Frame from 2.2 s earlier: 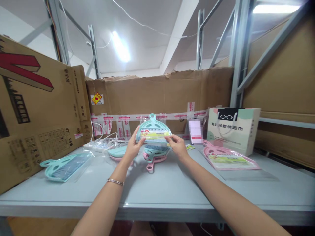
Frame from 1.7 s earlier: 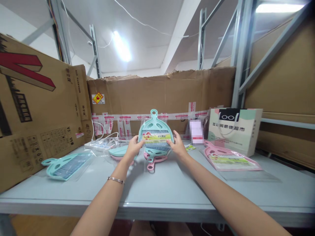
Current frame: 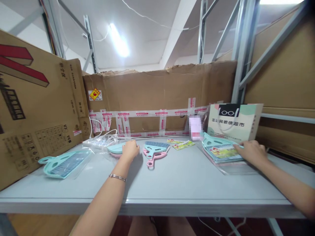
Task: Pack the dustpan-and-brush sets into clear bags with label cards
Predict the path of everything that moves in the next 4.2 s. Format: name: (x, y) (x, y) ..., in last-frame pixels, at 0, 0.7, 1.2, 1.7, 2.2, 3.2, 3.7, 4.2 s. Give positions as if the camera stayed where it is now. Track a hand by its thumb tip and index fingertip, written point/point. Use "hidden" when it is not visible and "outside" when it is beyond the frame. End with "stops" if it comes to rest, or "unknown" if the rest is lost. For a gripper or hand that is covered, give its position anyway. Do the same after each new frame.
teal dustpan: (117, 149) (155, 133) (170, 164) (161, 146) (140, 129) (162, 153) (169, 161) (166, 167)
teal hand brush: (156, 147) (156, 147) (155, 148) (155, 148) (154, 148) (164, 146) (170, 155) (167, 160)
left hand: (138, 145)/(138, 146) (143, 141)/(150, 140) (155, 146)/(155, 150) (152, 138)/(153, 137) (129, 128)/(129, 127) (157, 138)/(157, 134) (161, 146)/(162, 143) (160, 144)/(160, 150)
right hand: (233, 145)/(236, 146) (184, 123)/(183, 127) (169, 149)/(163, 147) (166, 131)/(164, 129) (160, 153)/(156, 154) (166, 134)/(166, 133) (162, 139)/(162, 141) (161, 143)/(160, 147)

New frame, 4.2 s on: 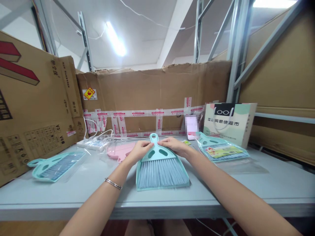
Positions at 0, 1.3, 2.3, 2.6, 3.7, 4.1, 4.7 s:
teal dustpan: (161, 168) (148, 142) (147, 142) (147, 144) (150, 139) (154, 138) (157, 139)
teal hand brush: (159, 162) (146, 141) (145, 141) (145, 140) (148, 137) (152, 136) (155, 137)
yellow-green label card: (187, 143) (174, 151) (171, 136) (154, 147) (153, 137) (157, 134) (160, 134)
clear plastic bag: (97, 145) (97, 145) (97, 145) (97, 145) (97, 145) (97, 145) (113, 137)
left hand: (156, 144)/(156, 150) (138, 130)/(137, 132) (137, 131)/(136, 132) (141, 132)/(140, 133) (146, 139)/(144, 137) (148, 137)/(146, 136) unknown
right hand: (156, 144)/(156, 147) (182, 152)/(177, 152) (167, 137)/(171, 136) (153, 142)/(160, 140) (160, 135)/(170, 129) (157, 137)/(158, 134) (160, 137)/(163, 134)

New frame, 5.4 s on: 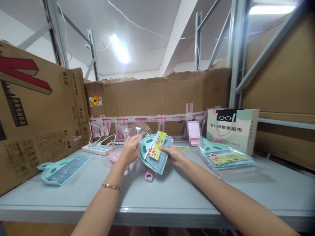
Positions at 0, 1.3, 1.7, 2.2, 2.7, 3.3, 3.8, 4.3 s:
teal dustpan: (156, 151) (158, 143) (159, 143) (161, 144) (158, 142) (159, 142) (161, 137) (154, 134)
teal hand brush: (154, 149) (156, 141) (157, 141) (158, 142) (156, 141) (157, 141) (159, 136) (153, 133)
yellow-green label card: (157, 145) (159, 142) (162, 143) (163, 142) (160, 140) (160, 141) (163, 137) (156, 136)
clear plastic bag: (136, 134) (156, 133) (158, 136) (159, 138) (156, 141) (158, 142) (161, 139) (154, 136)
left hand: (138, 143)/(143, 137) (157, 147)/(152, 137) (157, 146)/(151, 137) (159, 151)/(159, 150) (148, 142)/(151, 148) (151, 144)/(150, 152) (152, 150)/(150, 137) (146, 140)/(147, 142)
right hand: (158, 148)/(159, 144) (163, 142)/(166, 139) (169, 137)/(171, 138) (170, 136)/(171, 139) (168, 141)/(168, 139) (167, 143)/(168, 142) (170, 140)/(172, 140) (165, 143)/(169, 128)

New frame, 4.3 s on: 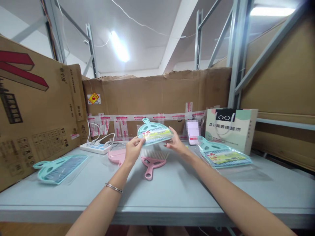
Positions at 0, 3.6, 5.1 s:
teal dustpan: (154, 133) (153, 155) (155, 155)
teal hand brush: (153, 132) (152, 154) (155, 154)
yellow-green label card: (156, 135) (176, 163) (157, 149)
clear plastic bag: (154, 135) hidden (156, 154)
right hand: (165, 142)/(169, 127) (175, 155)/(173, 146) (161, 151)/(160, 153)

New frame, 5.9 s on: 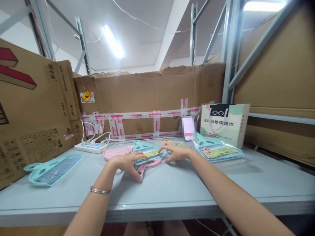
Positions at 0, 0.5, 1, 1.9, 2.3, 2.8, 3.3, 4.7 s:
teal dustpan: (149, 153) (148, 153) (152, 141) (217, 145) (211, 146) (216, 148) stops
teal hand brush: (147, 151) (147, 151) (150, 140) (214, 143) (210, 145) (213, 146) stops
yellow-green label card: (149, 155) (149, 155) (152, 145) (221, 149) (214, 152) (218, 153) stops
clear plastic bag: (149, 154) (149, 153) (152, 142) (218, 147) (214, 148) (219, 150) stops
pink dustpan: (117, 152) (117, 152) (117, 152) (117, 152) (117, 152) (113, 155) (156, 139) (136, 139)
pink brush with white bristles: (149, 164) (149, 164) (149, 164) (149, 164) (149, 164) (149, 164) (149, 164) (146, 152)
left hand: (139, 181)/(148, 159) (143, 168)/(144, 168) (141, 144)/(137, 146) (138, 140)/(139, 134) (135, 138)/(136, 134) (129, 154)/(129, 156) (139, 142)/(144, 145) (127, 132)/(128, 129)
right hand: (168, 164)/(159, 155) (164, 155)/(164, 155) (161, 144)/(163, 142) (233, 140)/(232, 138) (226, 142)/(225, 135) (170, 135)/(168, 132) (173, 132)/(167, 138) (157, 146)/(155, 145)

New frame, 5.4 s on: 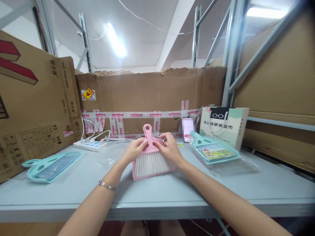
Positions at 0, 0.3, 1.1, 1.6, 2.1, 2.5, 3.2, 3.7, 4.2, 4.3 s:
pink dustpan: (153, 160) (154, 161) (153, 163) (150, 167) (150, 168) (149, 169) (149, 168) (149, 162) (139, 153) (140, 152)
pink brush with white bristles: (151, 155) (154, 155) (152, 158) (148, 161) (148, 162) (148, 162) (148, 162) (149, 157) (139, 148) (140, 147)
left hand: (148, 141)/(149, 147) (150, 142)/(150, 148) (149, 142)/(148, 145) (148, 143)/(147, 144) (148, 144)/(146, 146) (148, 144)/(146, 146) (148, 144)/(145, 145) (147, 145)/(147, 145) (138, 140)/(135, 140) (138, 140)/(135, 140)
right hand: (155, 142)/(159, 139) (150, 137)/(150, 140) (148, 140)/(150, 144) (147, 143)/(146, 145) (147, 145)/(147, 149) (147, 145)/(146, 148) (145, 145)/(146, 147) (157, 136)/(156, 138) (171, 145)/(172, 146) (175, 144)/(177, 142)

